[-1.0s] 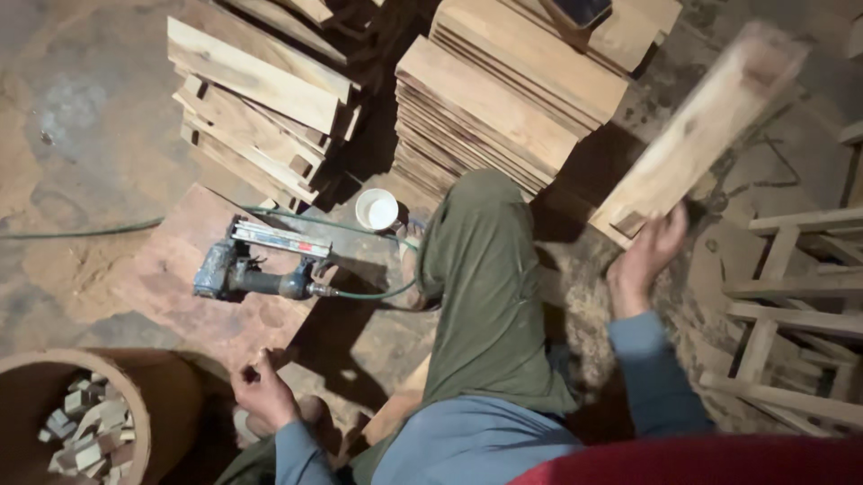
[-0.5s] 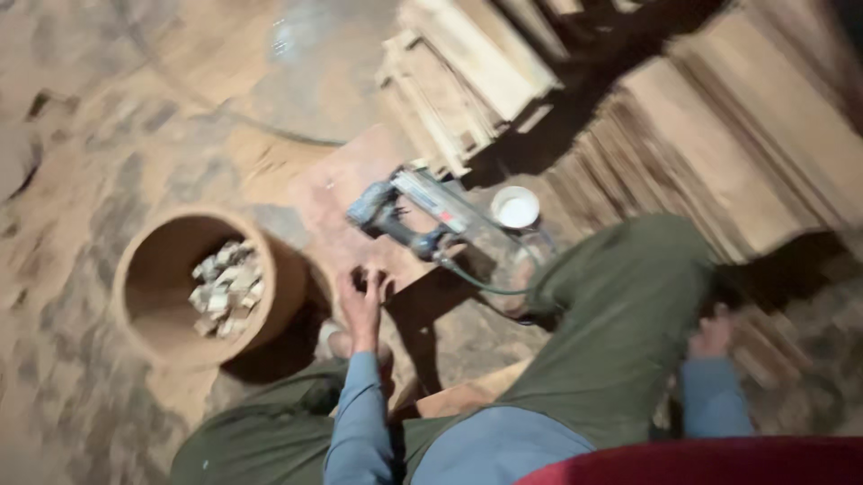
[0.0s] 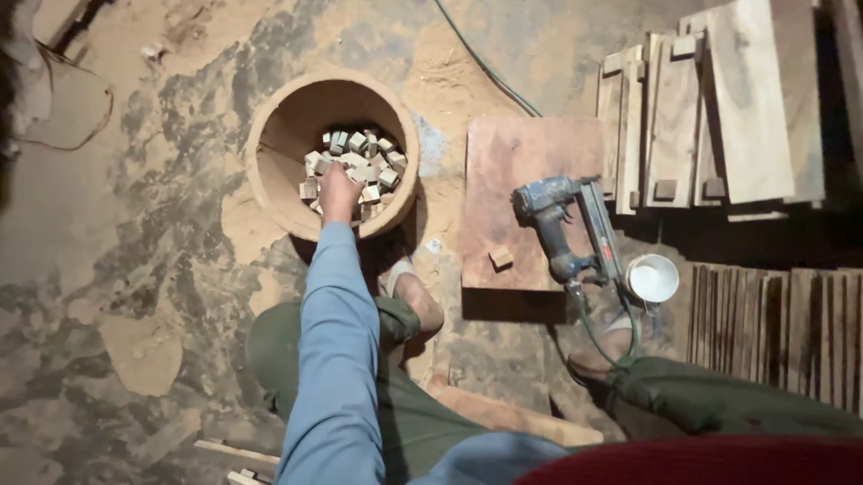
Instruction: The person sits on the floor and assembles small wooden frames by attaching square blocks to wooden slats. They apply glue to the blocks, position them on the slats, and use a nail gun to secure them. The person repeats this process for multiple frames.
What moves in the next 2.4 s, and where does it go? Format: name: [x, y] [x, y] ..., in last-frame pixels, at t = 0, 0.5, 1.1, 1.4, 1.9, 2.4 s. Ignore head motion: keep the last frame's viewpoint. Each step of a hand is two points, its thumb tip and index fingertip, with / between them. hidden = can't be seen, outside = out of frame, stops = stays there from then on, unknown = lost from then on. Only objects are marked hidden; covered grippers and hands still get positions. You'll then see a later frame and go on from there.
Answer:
plain wooden slat: outside outside outside outside [470, 245] [481, 230]
small square wooden block: hidden hidden hidden [355, 141] [433, 249] [469, 239]
left hand: [364, 179]/[344, 165] [402, 176]/[391, 157] [397, 171]/[372, 156] [379, 137]/[361, 134] [444, 246]/[431, 245] [486, 235]/[475, 225]

